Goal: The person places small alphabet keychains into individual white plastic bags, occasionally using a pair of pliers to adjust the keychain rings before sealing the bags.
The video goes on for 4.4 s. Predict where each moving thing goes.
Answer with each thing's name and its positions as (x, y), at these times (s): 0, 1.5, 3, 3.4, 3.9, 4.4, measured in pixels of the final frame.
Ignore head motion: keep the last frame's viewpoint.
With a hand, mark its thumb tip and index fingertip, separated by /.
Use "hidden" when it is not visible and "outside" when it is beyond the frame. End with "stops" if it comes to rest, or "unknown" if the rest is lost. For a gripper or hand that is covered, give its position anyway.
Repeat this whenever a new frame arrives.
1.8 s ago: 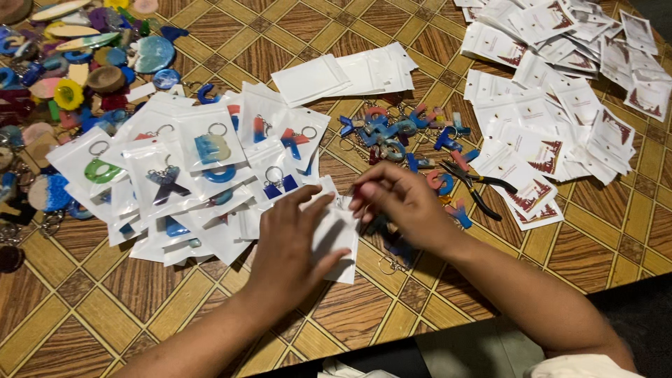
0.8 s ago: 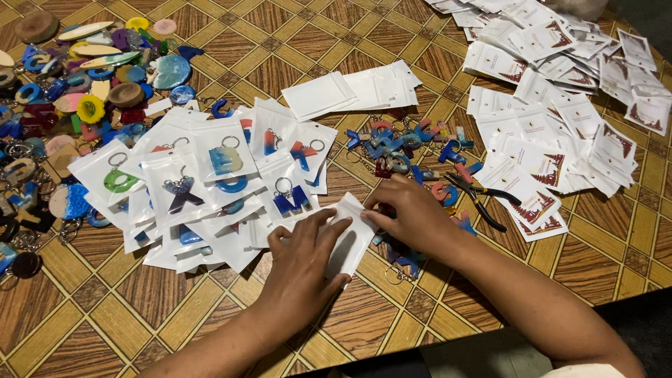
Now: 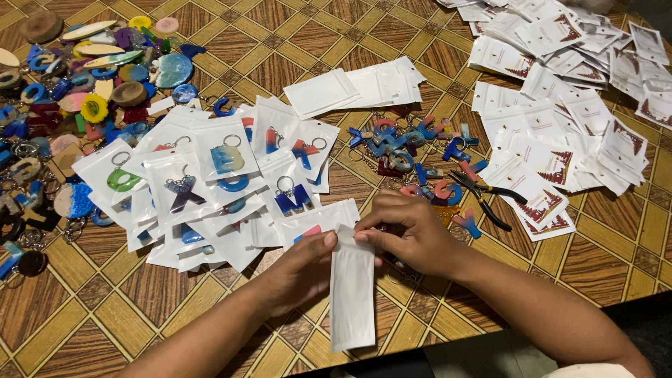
red letter I keychain: hidden hidden hidden (392, 187) (365, 207) (349, 231)
white zip bag: (353, 289) (351, 275) (333, 266) (329, 260) (330, 262) (332, 265)
left hand: (335, 238)/(371, 239) (340, 236)/(366, 243) (339, 225)/(361, 229) (329, 220)/(358, 218) (331, 223)/(359, 226) (334, 222)/(348, 230)
right hand: (357, 237)/(354, 234) (353, 238)/(351, 229) (368, 220)/(356, 222) (392, 201)/(375, 181) (376, 197)/(371, 187) (357, 223)/(352, 213)

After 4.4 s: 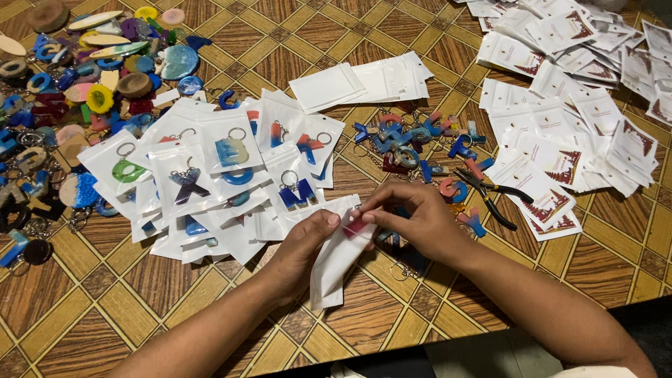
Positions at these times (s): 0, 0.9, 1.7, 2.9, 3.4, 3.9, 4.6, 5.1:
red letter I keychain: (355, 226) (348, 243) (341, 264) (344, 254) (340, 265) (329, 265) (331, 275) (337, 254)
white zip bag: (337, 259) (330, 250) (332, 260) (332, 253) (334, 258) (327, 252) (333, 257) (343, 236)
left hand: (340, 217)/(353, 225) (327, 212)/(350, 223) (334, 212)/(365, 226) (329, 210)/(360, 223) (337, 219)/(353, 233) (334, 212)/(353, 225) (333, 207)/(358, 224) (337, 221)/(361, 213)
right hand: (363, 219)/(358, 208) (381, 204)/(373, 202) (369, 246)/(343, 248) (378, 223)/(366, 216) (368, 231)/(356, 231) (368, 244)/(344, 255) (354, 260)/(337, 262) (363, 230)/(347, 235)

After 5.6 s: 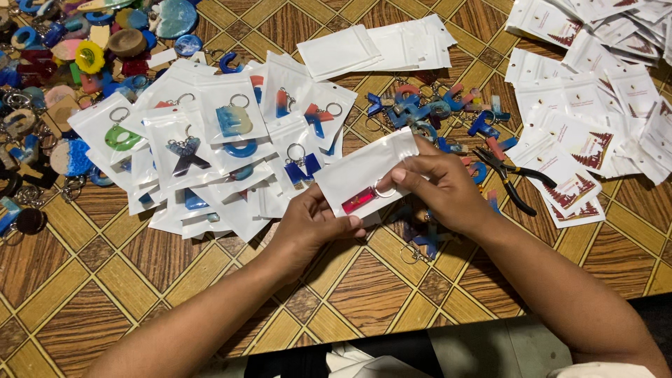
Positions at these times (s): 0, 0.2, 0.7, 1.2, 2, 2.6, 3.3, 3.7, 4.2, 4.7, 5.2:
red letter I keychain: (358, 201) (350, 191) (341, 193) (351, 201) (370, 211) (382, 254) (361, 247) (362, 246) (363, 244) (365, 244) (373, 237)
white zip bag: (366, 175) (362, 175) (358, 183) (363, 188) (379, 188) (383, 231) (361, 227) (361, 225) (361, 222) (362, 223) (367, 217)
left hand: (359, 221)/(353, 193) (352, 206)/(344, 189) (347, 188)/(350, 188) (364, 203)/(360, 200) (369, 221)/(373, 204) (366, 213)/(370, 198) (360, 203)/(357, 201) (358, 198)/(355, 202) (354, 194)/(353, 197) (358, 196)/(357, 195) (359, 195)/(351, 203)
right hand: (395, 174)/(385, 188) (395, 181)/(381, 194) (388, 190)/(368, 194) (394, 187)/(373, 189) (397, 174)/(410, 132) (387, 194)/(393, 161) (364, 203)/(367, 202) (364, 200)/(366, 202) (366, 197)/(368, 202) (362, 199)/(366, 200) (379, 195)/(385, 192)

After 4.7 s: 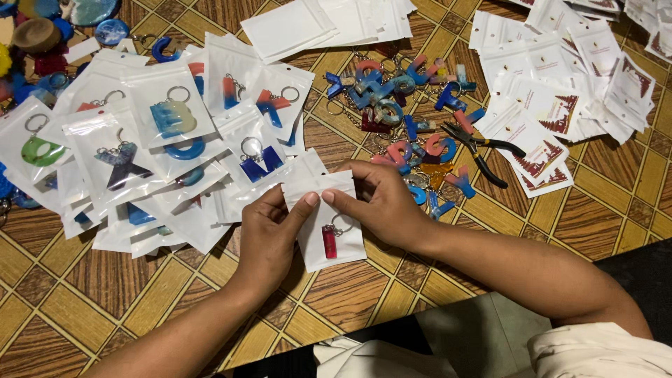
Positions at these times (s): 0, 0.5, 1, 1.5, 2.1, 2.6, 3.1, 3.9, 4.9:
red letter I keychain: (330, 243) (338, 234) (342, 231) (349, 227) (352, 226) (352, 235) (253, 168) (244, 177) (244, 177)
white zip bag: (324, 220) (329, 212) (335, 210) (342, 206) (345, 205) (350, 215) (259, 143) (248, 160) (248, 160)
white zip bag: (289, 28) (289, 28) (289, 28) (289, 28) (289, 28) (289, 28) (289, 28) (292, 37) (314, 30)
left hand: (318, 191)/(318, 189) (319, 189)/(312, 199) (310, 195)/(305, 203) (308, 192)/(302, 202) (310, 191)/(306, 196) (319, 206)/(310, 182) (272, 197)/(271, 192) (280, 196)/(285, 196) (273, 192)/(272, 187)
right hand: (322, 195)/(327, 194) (342, 187)/(348, 182) (351, 183)/(355, 179) (357, 176)/(359, 172) (361, 175)/(362, 171) (370, 190)/(356, 183) (310, 133)/(295, 96) (336, 54)/(333, 35) (355, 42)/(356, 26)

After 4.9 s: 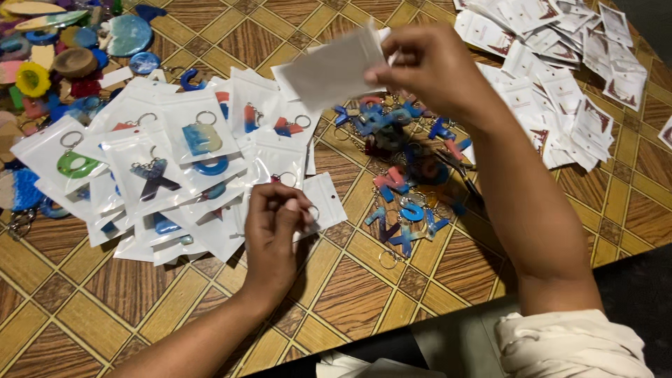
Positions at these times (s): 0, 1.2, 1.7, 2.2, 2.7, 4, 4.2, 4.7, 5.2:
white zip bag: (334, 68) (316, 224) (317, 234) (318, 246) (317, 242) (334, 234) (338, 261) stops
pink and blue letter N keychain: (391, 183) (406, 163) (417, 192) (407, 204) (415, 203) (398, 196) (394, 202) (370, 220) (363, 229)
left hand: (295, 202)/(293, 198) (318, 208)/(353, 206) (313, 250)/(371, 205) (308, 262)/(367, 225) (308, 254)/(367, 219) (327, 224)/(307, 171) (335, 227)/(332, 204) (346, 232)/(341, 223) (341, 227)/(341, 224)
right hand: (367, 78)/(368, 66) (406, 169)/(402, 152) (416, 205)/(396, 199) (401, 219)/(378, 210) (408, 218)/(387, 207) (375, 196)/(370, 190) (367, 208)/(371, 195) (350, 235)/(354, 212) (347, 239)/(350, 222)

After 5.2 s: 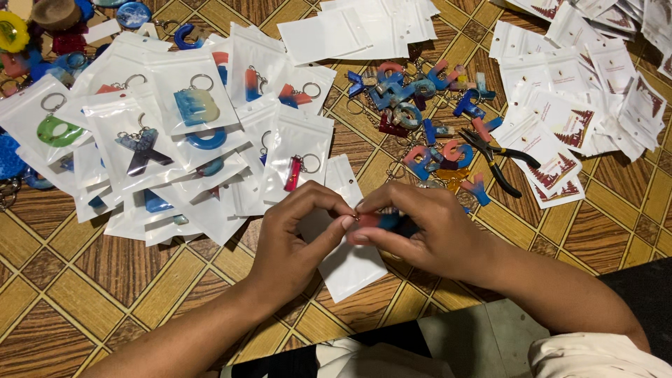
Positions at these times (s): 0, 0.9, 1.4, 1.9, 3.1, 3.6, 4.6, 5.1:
pink and blue letter N keychain: (377, 223) (351, 226) (339, 220) (350, 233) (351, 219) (347, 223) (351, 224) (355, 222)
black and yellow pliers: (496, 159) (482, 147) (483, 154) (489, 161) (402, 215) (398, 217) (403, 230) (400, 229)
left hand: (351, 218)/(351, 215) (346, 216)/(349, 214) (342, 220)/(338, 219) (353, 232)/(345, 227) (343, 223)/(340, 219) (343, 226)/(339, 222) (343, 232)/(340, 225) (345, 232)/(333, 231)
right hand: (357, 232)/(361, 213) (489, 163)/(497, 149) (476, 170)/(500, 143) (493, 194)/(514, 161) (412, 234)/(413, 193) (402, 234)/(403, 197) (408, 242)/(417, 209) (406, 242)/(417, 205)

